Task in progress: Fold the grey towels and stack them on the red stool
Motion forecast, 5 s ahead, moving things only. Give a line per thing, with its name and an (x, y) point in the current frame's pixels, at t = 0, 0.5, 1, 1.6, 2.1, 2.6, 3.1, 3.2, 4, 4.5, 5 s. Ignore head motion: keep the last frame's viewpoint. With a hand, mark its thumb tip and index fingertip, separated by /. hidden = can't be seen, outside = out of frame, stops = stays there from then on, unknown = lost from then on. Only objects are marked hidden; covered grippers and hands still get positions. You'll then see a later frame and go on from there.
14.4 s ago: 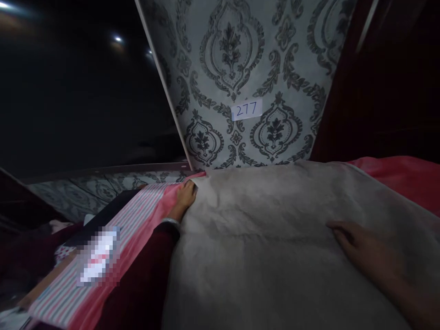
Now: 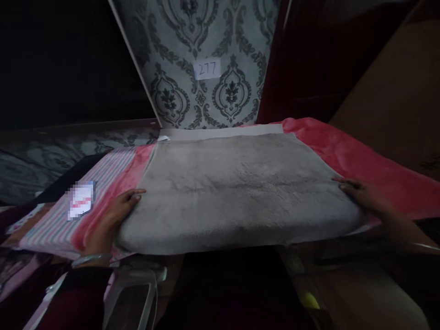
grey towel with small embroidery: (237, 187) (241, 188) (245, 190) (241, 189) (243, 187) (241, 189) (235, 189) (236, 189) (236, 188) (224, 185) (225, 185)

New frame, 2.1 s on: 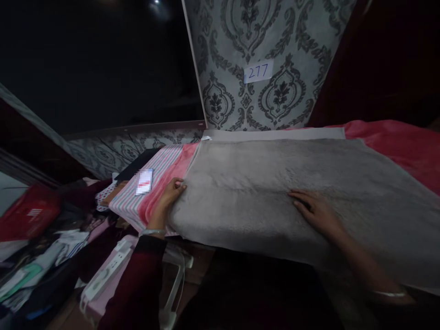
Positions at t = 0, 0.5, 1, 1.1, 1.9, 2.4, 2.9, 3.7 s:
grey towel with small embroidery: (289, 192) (287, 192) (282, 191) (282, 192) (281, 191) (267, 185) (268, 186) (264, 185)
left hand: (185, 188)/(183, 183) (184, 180)/(186, 177) (178, 168)/(179, 165) (179, 168)/(179, 165) (202, 179)/(203, 175) (238, 183)/(236, 186) stops
right hand: (294, 202)/(286, 197) (292, 201)/(286, 194) (271, 195)/(270, 185) (271, 193)/(269, 190) (271, 189)/(269, 192) (298, 193)/(295, 192) (393, 207)/(384, 203) (407, 209)/(401, 207)

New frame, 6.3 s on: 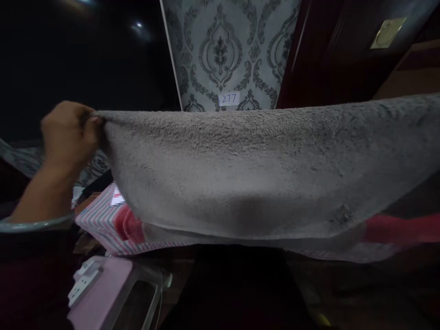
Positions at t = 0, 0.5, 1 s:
grey towel with small embroidery: (251, 167) (256, 179) (251, 164)
left hand: (104, 116)/(96, 118) (146, 133)/(139, 136) (159, 117)/(154, 119)

